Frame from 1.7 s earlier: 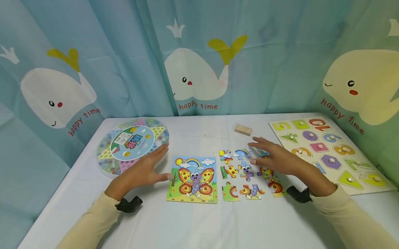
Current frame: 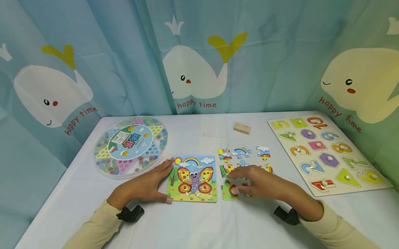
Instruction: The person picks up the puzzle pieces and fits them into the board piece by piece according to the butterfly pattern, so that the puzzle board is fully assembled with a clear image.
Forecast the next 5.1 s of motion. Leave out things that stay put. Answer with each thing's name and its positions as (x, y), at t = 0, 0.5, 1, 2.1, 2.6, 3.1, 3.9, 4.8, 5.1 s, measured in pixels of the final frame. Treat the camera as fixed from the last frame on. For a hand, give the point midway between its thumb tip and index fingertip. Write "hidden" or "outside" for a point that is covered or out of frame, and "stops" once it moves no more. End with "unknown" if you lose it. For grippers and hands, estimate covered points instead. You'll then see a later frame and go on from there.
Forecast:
green corner puzzle piece with red wing: (229, 192) (229, 192) (230, 192) (227, 192) (227, 193) (227, 193) (214, 177) (185, 177) (180, 178)
right hand: (238, 186) (237, 189) (236, 190) (236, 188) (236, 187) (236, 187) (224, 169) (195, 172) (190, 173)

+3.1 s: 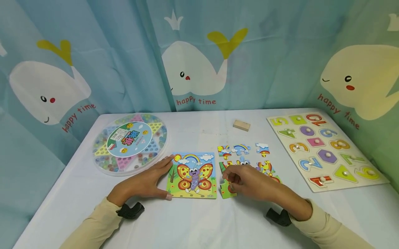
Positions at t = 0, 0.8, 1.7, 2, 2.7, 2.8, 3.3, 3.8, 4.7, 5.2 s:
green corner puzzle piece with red wing: (227, 190) (214, 174) (185, 174) (180, 175) (179, 180) (178, 181) (177, 185) stops
right hand: (235, 184) (223, 166) (195, 170) (190, 170) (187, 175) (186, 176) (185, 178) (186, 178) (189, 173) (201, 166)

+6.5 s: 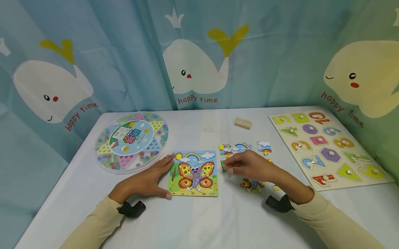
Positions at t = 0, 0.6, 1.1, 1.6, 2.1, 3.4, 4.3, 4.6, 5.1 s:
puzzle piece with purple butterfly body: (252, 185) (252, 185) (252, 185) (252, 184) (253, 183) (234, 178) (210, 179) (203, 180) (196, 182)
right hand: (235, 168) (252, 172) (258, 178) (257, 184) (258, 184) (240, 176) (216, 178) (210, 177) (201, 180)

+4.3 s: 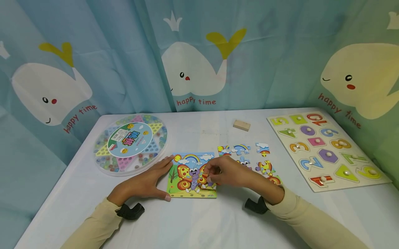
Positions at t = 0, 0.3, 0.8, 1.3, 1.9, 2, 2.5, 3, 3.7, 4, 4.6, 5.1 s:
puzzle piece with purple butterfly body: (208, 180) (202, 181) (195, 183) stops
right hand: (215, 179) (208, 178) (200, 181) (196, 182) (194, 183) (194, 182) (194, 183) (193, 184) (195, 184) (196, 181) (208, 177) (223, 176)

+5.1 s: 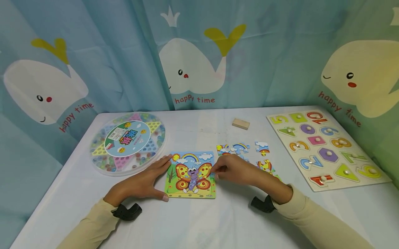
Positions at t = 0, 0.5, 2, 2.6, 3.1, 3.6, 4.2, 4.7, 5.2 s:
corner puzzle piece with red-orange wing: (276, 177) (276, 177) (276, 177) (274, 183) (273, 181) (273, 182) (274, 182) (264, 179) (249, 176)
right hand: (222, 176) (239, 179) (280, 179) (278, 181) (277, 181) (279, 179) (282, 178) (270, 174) (257, 170)

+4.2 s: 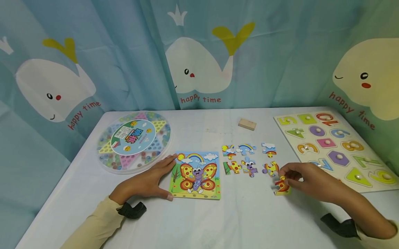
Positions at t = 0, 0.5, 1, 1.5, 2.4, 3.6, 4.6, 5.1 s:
corner puzzle piece with red-orange wing: (281, 186) (270, 182) (255, 178) (244, 177) (221, 184) (209, 185) stops
right hand: (289, 181) (277, 177) (263, 172) (253, 172) (232, 178) (216, 179) (215, 181) (223, 172)

